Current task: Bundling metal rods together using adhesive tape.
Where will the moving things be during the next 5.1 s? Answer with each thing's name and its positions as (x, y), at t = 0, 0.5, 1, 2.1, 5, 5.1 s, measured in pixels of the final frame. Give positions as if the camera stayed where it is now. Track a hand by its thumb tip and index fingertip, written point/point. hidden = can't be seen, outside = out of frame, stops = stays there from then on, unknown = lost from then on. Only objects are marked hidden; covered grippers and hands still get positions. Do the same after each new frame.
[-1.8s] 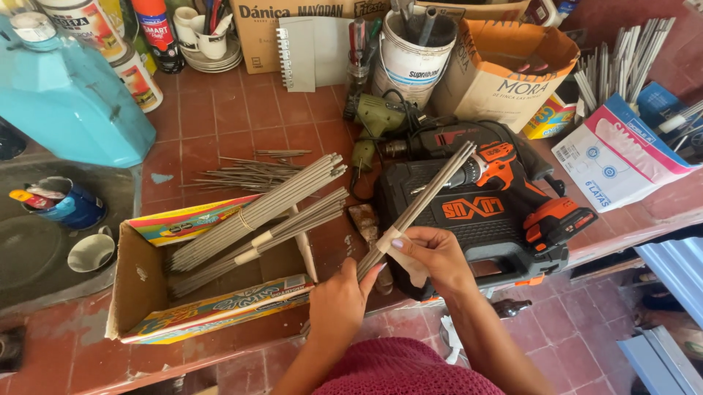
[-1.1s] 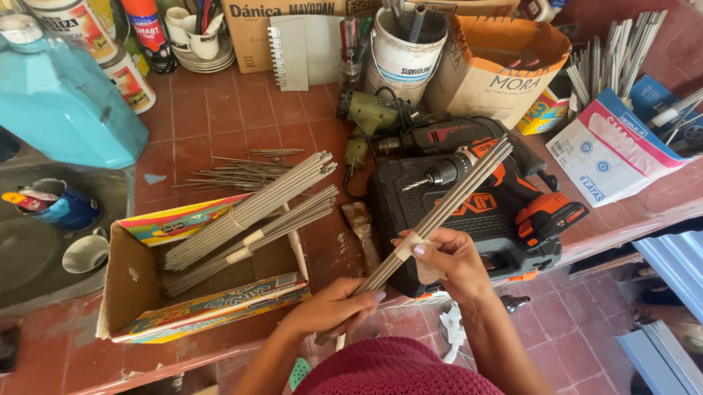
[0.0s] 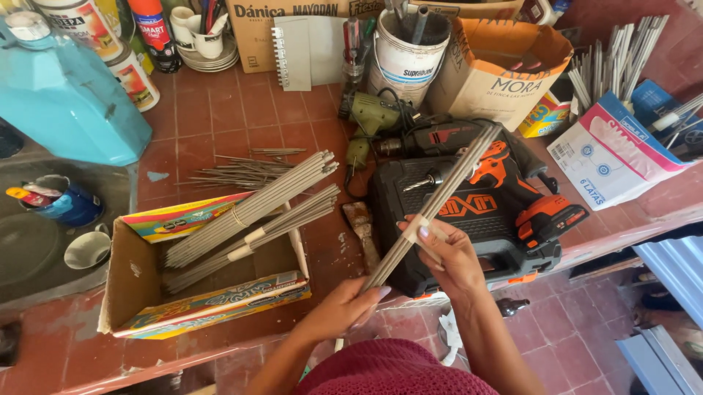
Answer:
taped bundle of metal rods: (415, 229) (411, 221) (399, 221) (248, 257) (256, 261) (256, 261)
taped bundle of metal rods: hidden hidden hidden hidden outside (638, 130)
left hand: (385, 291)/(372, 308) (360, 273)/(355, 279) (367, 289)/(349, 286) (194, 286)/(187, 279) (322, 264)/(323, 250) (354, 257)/(361, 243)
right hand: (420, 232)/(406, 220) (408, 228)/(400, 216) (399, 231)/(390, 218) (345, 216)/(334, 217) outside (578, 216)/(585, 210)

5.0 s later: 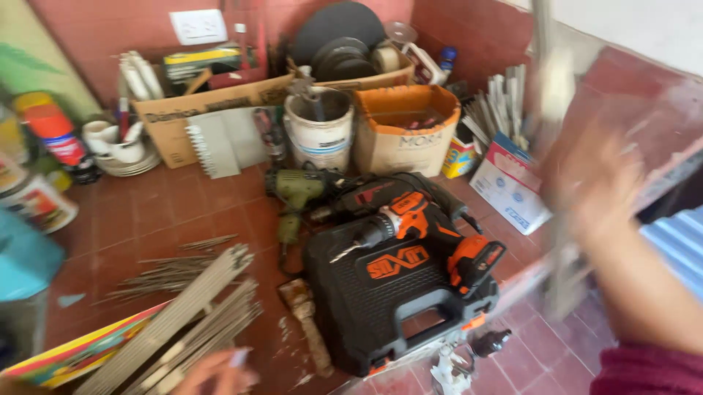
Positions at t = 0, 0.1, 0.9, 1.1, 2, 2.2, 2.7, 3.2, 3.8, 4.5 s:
taped bundle of metal rods: (555, 93) (478, 182) (214, 307) (216, 312) (261, 341) (274, 344) (280, 347) (226, 390) (184, 362) (115, 370)
left hand: (238, 365)/(239, 348) (265, 352)/(273, 334) (245, 333)/(258, 304) (236, 345)/(245, 315) (266, 381)/(286, 348) (281, 381)/(292, 347) (266, 393)/(266, 354) outside/(232, 379) outside outside
right hand: (568, 162)/(563, 168) (455, 269)/(459, 262) (281, 383)/(264, 373) (288, 346)/(288, 345) (298, 335)/(305, 361) (294, 347)/(307, 374) (276, 350)/(302, 380) outside/(253, 390) (201, 370)/(194, 348) (136, 364)/(136, 361)

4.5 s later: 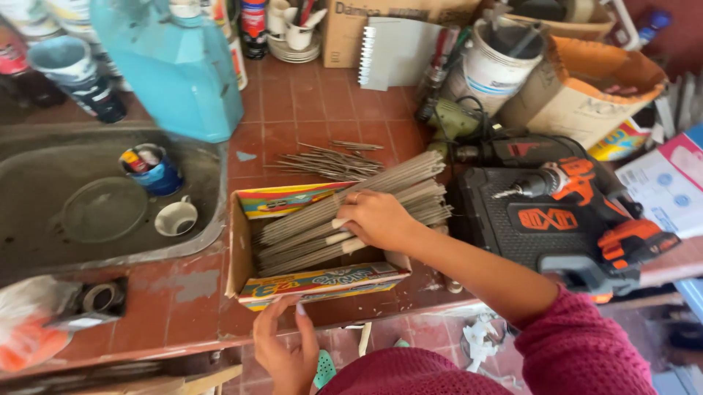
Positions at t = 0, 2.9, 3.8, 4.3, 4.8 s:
taped bundle of metal rods: hidden outside (528, 229) (456, 244) (465, 261)
single thin metal rod: hidden outside outside (624, 219) (535, 233)
left hand: (297, 311)/(288, 301) (464, 250)/(465, 228) (528, 244)/(536, 239) (454, 253)/(463, 253) (460, 266)/(470, 281)
right hand: (345, 224)/(346, 221) outside outside (638, 201)/(617, 209) (558, 227)/(547, 242)

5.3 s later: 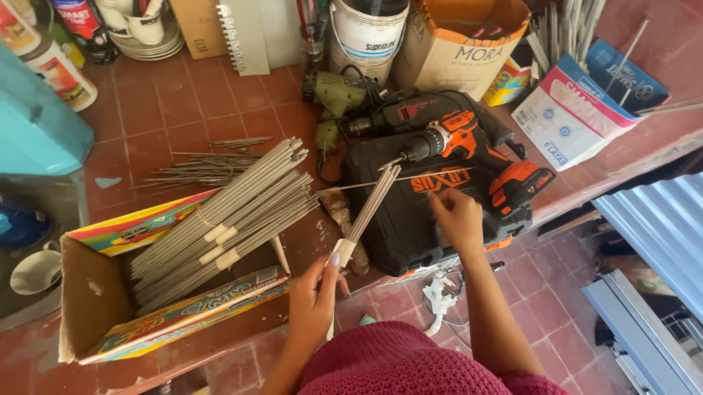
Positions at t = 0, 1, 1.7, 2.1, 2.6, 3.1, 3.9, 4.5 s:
taped bundle of metal rods: (343, 251) (359, 226) (354, 216) (366, 208) (389, 222) (379, 220) (359, 213) (371, 213)
left hand: (335, 261)/(345, 280) (360, 229)/(362, 224) (348, 224)/(352, 235) (334, 212)/(342, 205) (394, 246)/(399, 213) (370, 227)/(396, 213) (358, 213)/(376, 204) (373, 217)/(386, 197)
right hand: (430, 197)/(433, 212) (359, 276)/(360, 289) (369, 256)/(362, 277) (395, 241)/(408, 273) (409, 251)/(424, 288) (402, 254)/(411, 284) (403, 245)/(386, 261) (420, 221)/(394, 240)

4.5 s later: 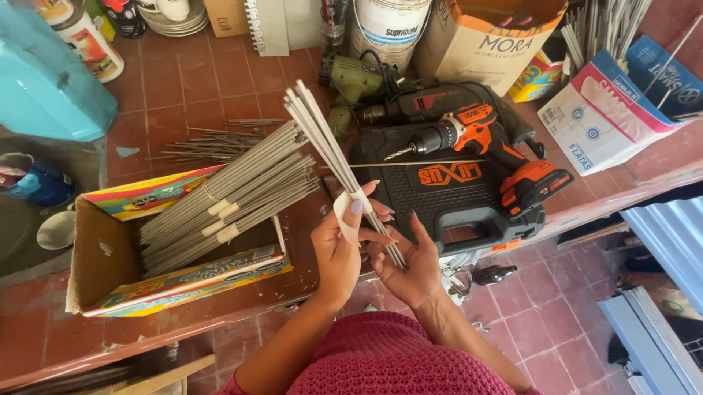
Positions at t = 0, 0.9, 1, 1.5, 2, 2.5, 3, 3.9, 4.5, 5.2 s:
taped bundle of metal rods: (359, 202) (355, 202) (343, 194) (348, 196) (331, 197) (326, 203) (323, 197) (314, 193) (294, 193) (233, 196)
left hand: (354, 204)/(371, 186) (348, 204)/(368, 189) (337, 197)/(359, 187) (343, 198)/(367, 194) (328, 203)/(339, 181) (322, 210)/(327, 187) (326, 202)/(338, 187) (314, 204)/(316, 178) (301, 199)/(305, 188) (242, 202)/(244, 182)
right hand: (413, 214)/(384, 231) (395, 236)/(376, 262) (390, 249)/(370, 276) (375, 251)/(376, 279) (361, 245)/(365, 268) (354, 247)/(352, 266) (355, 246)/(363, 257) (346, 244)/(348, 257) (334, 253)/(337, 252) (303, 238)/(290, 214)

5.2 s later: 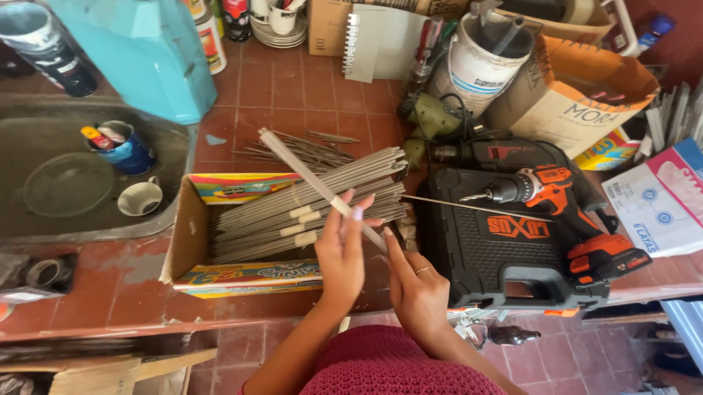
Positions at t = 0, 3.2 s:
left hand: (355, 214)/(355, 196) (415, 238)/(423, 226)
right hand: (393, 260)/(390, 235) outside

